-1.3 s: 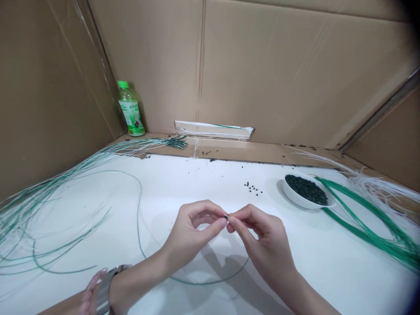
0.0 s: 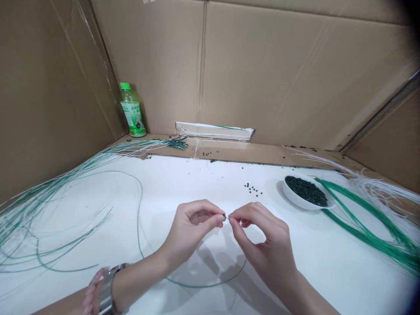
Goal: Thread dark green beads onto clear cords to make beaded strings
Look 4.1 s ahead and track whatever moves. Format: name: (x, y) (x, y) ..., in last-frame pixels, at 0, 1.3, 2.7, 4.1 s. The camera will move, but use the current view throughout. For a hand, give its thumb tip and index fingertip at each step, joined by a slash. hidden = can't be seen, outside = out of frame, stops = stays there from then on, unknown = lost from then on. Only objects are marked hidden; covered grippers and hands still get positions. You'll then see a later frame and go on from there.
thin translucent green cord: (193, 287) (190, 294) (187, 279) (215, 258)
left hand: (225, 217)/(226, 220) (225, 220)/(227, 221) (234, 189)/(231, 198) (236, 196)/(231, 193)
right hand: (235, 221)/(233, 228) (234, 223)/(229, 228) (243, 198)/(237, 203) (250, 199)/(248, 202)

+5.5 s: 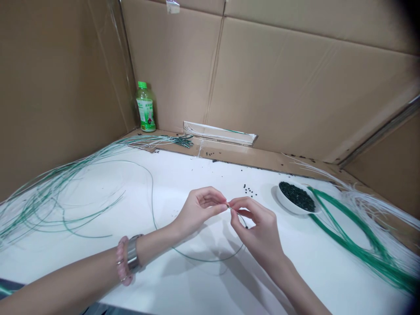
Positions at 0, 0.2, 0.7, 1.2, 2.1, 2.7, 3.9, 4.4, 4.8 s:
thin translucent green cord: (200, 260) (200, 260) (200, 261) (200, 259) (197, 259) (196, 262) (193, 268) (195, 262) (195, 262)
right hand: (234, 213)/(232, 216) (235, 213)/(233, 216) (234, 212)/(231, 214) (233, 210)/(230, 213) (231, 206)/(230, 213) (229, 206)/(232, 215) (228, 204)/(229, 217) (232, 209)/(230, 216) (232, 209)/(231, 217)

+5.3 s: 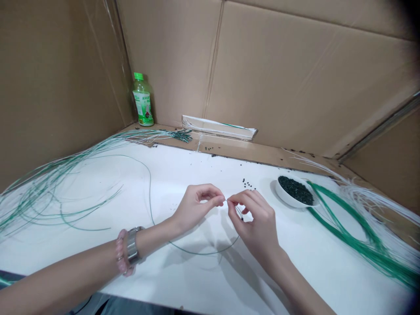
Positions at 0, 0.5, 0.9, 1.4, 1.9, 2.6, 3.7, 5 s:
thin translucent green cord: (196, 254) (193, 259) (185, 253) (189, 245) (228, 212) (222, 215) (203, 249) (201, 248)
left hand: (224, 199)/(224, 202) (225, 198)/(227, 202) (219, 191)/(218, 196) (228, 189)/(224, 192) (244, 181)/(245, 180) (245, 179)/(243, 182) (226, 193)/(224, 192) (230, 200)/(229, 196)
right hand: (232, 203)/(229, 209) (230, 202)/(228, 206) (230, 206)/(229, 205) (231, 191)/(228, 194) (284, 174)/(274, 175) (271, 174)/(263, 176) (234, 201)/(234, 204) (232, 197)/(230, 200)

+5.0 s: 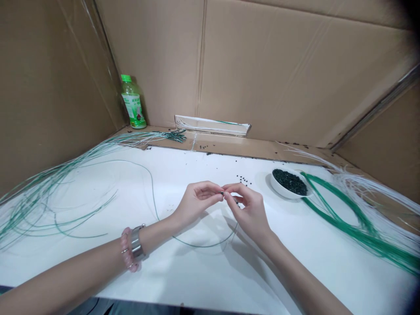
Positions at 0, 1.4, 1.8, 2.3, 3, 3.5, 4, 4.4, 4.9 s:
thin translucent green cord: (198, 246) (190, 253) (190, 253) (191, 253) (191, 248) (190, 253) (189, 254) (191, 254) (193, 255)

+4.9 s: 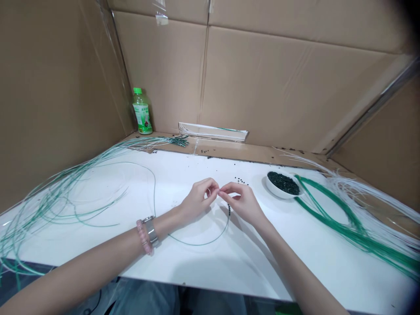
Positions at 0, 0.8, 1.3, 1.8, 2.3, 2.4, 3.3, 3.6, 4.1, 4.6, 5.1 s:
thin translucent green cord: (194, 244) (189, 241) (219, 210) (222, 212) (214, 217) (214, 219) (204, 233) (203, 234) (200, 234) (197, 237) (198, 237)
left hand: (217, 189)/(217, 195) (215, 181)/(216, 183) (237, 182)/(238, 181) (240, 181)/(239, 186) (236, 172)/(234, 168) (230, 175)/(227, 171) (225, 186)/(221, 179) (226, 188)/(221, 180) (226, 186)/(220, 182) (224, 185)/(213, 182) (225, 187)/(215, 185)
right hand: (222, 193)/(219, 195) (224, 188)/(223, 192) (264, 167)/(260, 168) (257, 170)/(254, 171) (247, 173)/(246, 175) (241, 177)/(241, 178) (229, 189)/(227, 190) (228, 189)/(226, 190) (226, 187)/(226, 190) (230, 189)/(227, 191) (230, 189)/(225, 194)

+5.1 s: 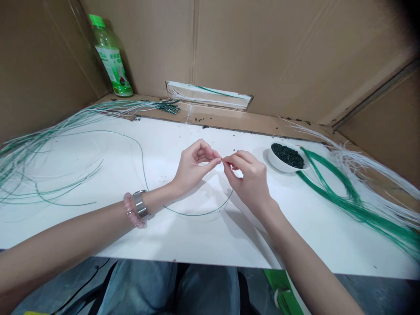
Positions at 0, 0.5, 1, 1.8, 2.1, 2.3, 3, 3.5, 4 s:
thin translucent green cord: (190, 214) (187, 218) (186, 218) (186, 218) (189, 213) (187, 215) (218, 188) (205, 200) (195, 212)
left hand: (222, 160)/(210, 157) (222, 158)/(209, 153) (220, 158)/(211, 151) (222, 162)/(220, 168) (218, 157)/(216, 163) (223, 158)/(220, 162) (239, 152)/(236, 154) (234, 153)/(229, 152) (223, 161)/(218, 156)
right hand: (228, 162)/(223, 168) (224, 162)/(224, 163) (224, 163)/(223, 161) (222, 166)/(220, 167) (227, 173)/(226, 173) (228, 161)/(223, 165) (265, 137)/(260, 140) (243, 149)/(243, 152) (228, 163)/(227, 164)

